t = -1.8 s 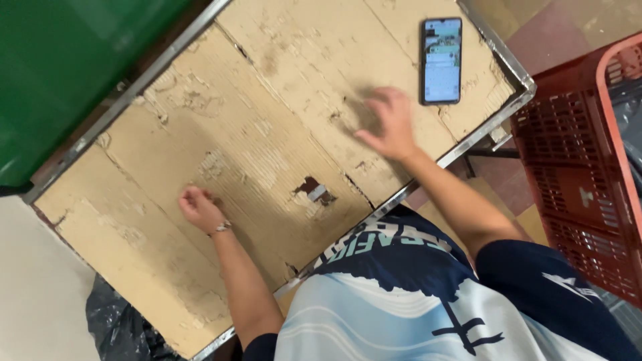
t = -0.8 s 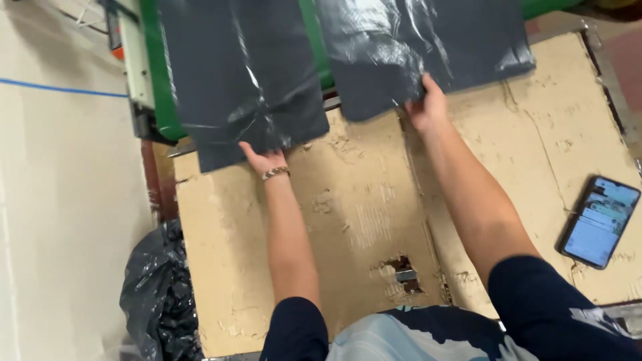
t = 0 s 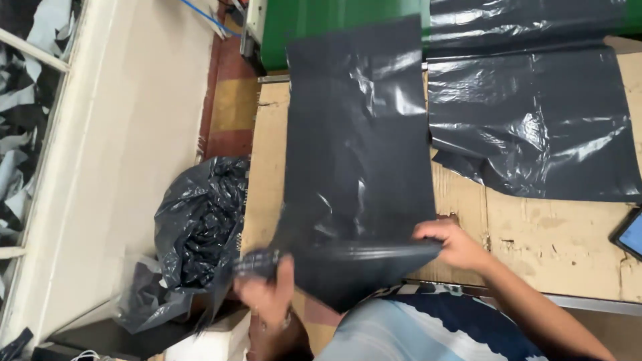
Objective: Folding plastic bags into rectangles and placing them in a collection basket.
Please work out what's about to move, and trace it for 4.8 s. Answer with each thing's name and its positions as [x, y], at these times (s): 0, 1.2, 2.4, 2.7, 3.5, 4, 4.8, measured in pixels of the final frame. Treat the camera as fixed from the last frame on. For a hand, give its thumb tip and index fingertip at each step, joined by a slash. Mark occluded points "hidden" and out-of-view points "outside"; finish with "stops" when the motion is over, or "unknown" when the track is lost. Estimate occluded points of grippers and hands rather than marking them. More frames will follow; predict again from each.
dark gray plastic bag: [351, 180] [352, 145] [359, 186] [355, 191] [380, 209] [346, 203] [346, 203]
dark gray plastic bag: [532, 105] [532, 105] [532, 105] [532, 105] [532, 105] [525, 108] [538, 88]
left hand: [287, 254]/[276, 256] [346, 180]/[328, 169] [274, 163]/[264, 161] [323, 234]/[310, 209] [335, 209]/[330, 205] [407, 146]/[400, 153] [463, 146]/[444, 150]
right hand: [413, 245]/[416, 251] [412, 121]/[425, 109] [435, 195]/[418, 198] [438, 233]/[422, 205] [408, 235]/[405, 239] [591, 145]/[617, 149] [595, 141]/[620, 144]

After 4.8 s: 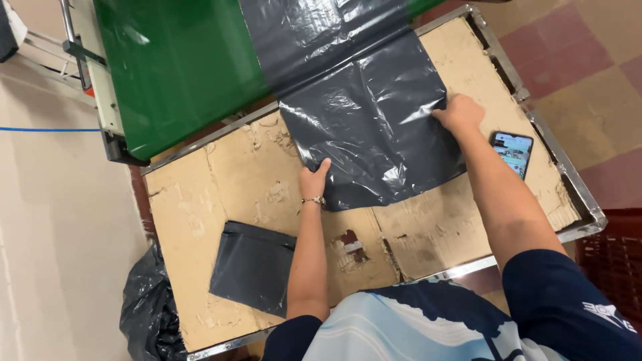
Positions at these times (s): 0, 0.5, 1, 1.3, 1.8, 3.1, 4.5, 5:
dark gray plastic bag: [254, 268] [254, 268] [254, 268] [254, 268] [254, 268] [254, 268] [254, 268] [248, 252]
dark gray plastic bag: [356, 95] [361, 115] [409, 237] [364, 137] [364, 146] [377, 180] [448, 207] [334, 254]
left hand: [331, 162]/[322, 169] [306, 213]/[287, 197] [264, 288]/[269, 281] [270, 129]/[266, 124] [295, 127]/[275, 113] [331, 224]/[320, 215] [372, 219]/[374, 220] [220, 266]/[213, 262]
right hand: [432, 113]/[453, 106] [461, 147]/[446, 129] unknown

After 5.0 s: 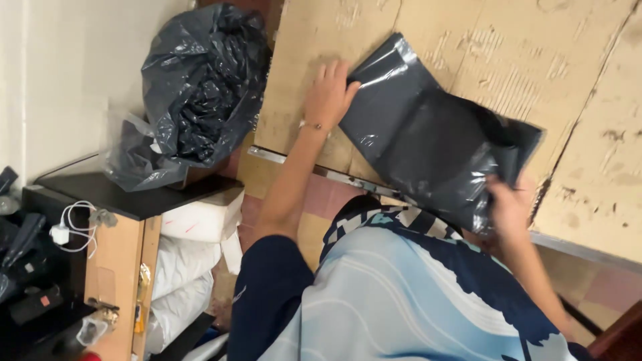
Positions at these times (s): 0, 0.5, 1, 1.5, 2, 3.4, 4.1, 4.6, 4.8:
dark gray plastic bag: [384, 92] [380, 141] [401, 106] [389, 121] outside hidden hidden hidden hidden
dark gray plastic bag: [461, 160] [457, 106] [407, 101] [388, 120] outside outside stops
left hand: [357, 85]/[350, 74] [371, 60]/[366, 57] [357, 76]/[345, 65] [389, 90]/[384, 73] outside [600, 124]/[593, 116] [499, 66]/[483, 70] stops
right hand: [489, 180]/[492, 167] [487, 140]/[486, 139] [419, 141]/[447, 125] [387, 159]/[418, 117] outside outside outside outside outside

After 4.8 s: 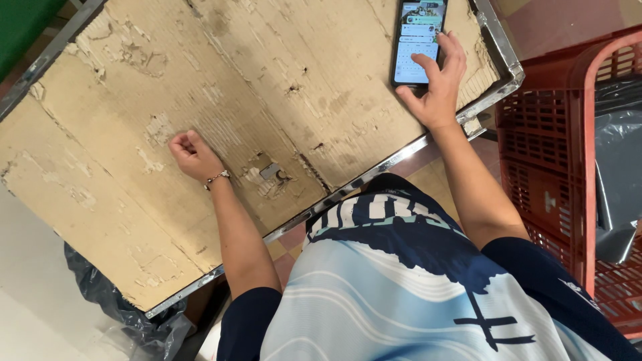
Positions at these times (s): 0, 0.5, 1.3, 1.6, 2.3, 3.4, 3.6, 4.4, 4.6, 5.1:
dark gray plastic bag: hidden hidden hidden hidden hidden outside [7, 69] [109, 254] [122, 201] [148, 168]
dark gray plastic bag: hidden hidden hidden hidden hidden outside [220, 6] [279, 37] stops
left hand: [188, 131]/[191, 138] [189, 131]/[191, 138] [190, 131]/[191, 139] [190, 132]/[191, 139] [191, 132]/[192, 138] [31, 116]/[50, 99] [31, 131]/[44, 116] [27, 331]/[31, 325] [41, 257]/[37, 255] [166, 259]/[166, 264]
right hand: [399, 87]/[412, 59] [405, 90]/[422, 60] [398, 94]/[411, 65] [410, 87]/[429, 58] [394, 92]/[409, 60] outside [259, 97]/[256, 108] [218, 228]/[216, 219] [193, 150]/[195, 142] [248, 165]/[254, 157]

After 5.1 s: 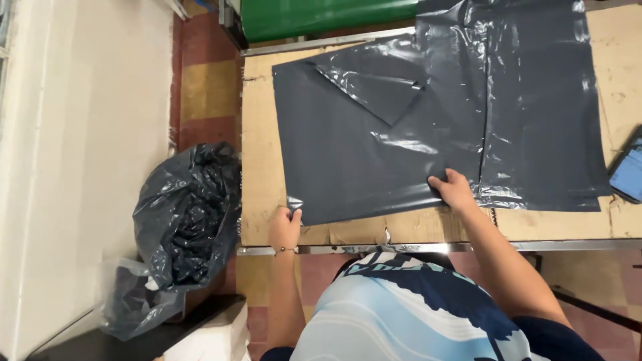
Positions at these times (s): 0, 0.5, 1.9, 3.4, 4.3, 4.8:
dark gray plastic bag: [356, 135] [348, 133] [367, 173] [364, 184] stops
left hand: [299, 212]/[292, 217] [368, 156]/[357, 131] [303, 180]/[285, 169] [388, 170]/[383, 154] [482, 203]/[474, 177] [509, 184]/[506, 182]
right hand: [430, 178]/[434, 177] [379, 150]/[372, 130] [427, 201]/[420, 193] outside [639, 193]/outside [641, 188]/outside

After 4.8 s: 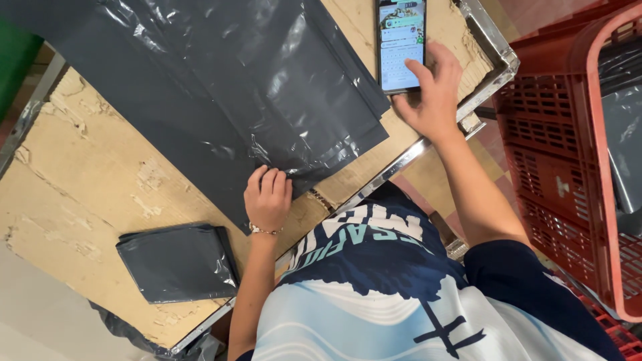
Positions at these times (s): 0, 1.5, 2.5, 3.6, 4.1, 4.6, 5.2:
dark gray plastic bag: [236, 85] [236, 85] [236, 85] [214, 78] [187, 63] [255, 206] [213, 62]
left hand: [286, 176]/[283, 173] [287, 176]/[290, 178] [308, 177]/[301, 170] [290, 204]/[261, 177] [238, 219]/[231, 202] [177, 332]/[191, 280] [104, 95]/[104, 107]
right hand: [397, 91]/[408, 62] [400, 92]/[420, 65] [400, 91]/[414, 67] [345, 122]/[357, 102] [321, 120]/[328, 67] [418, 209]/[416, 198] outside

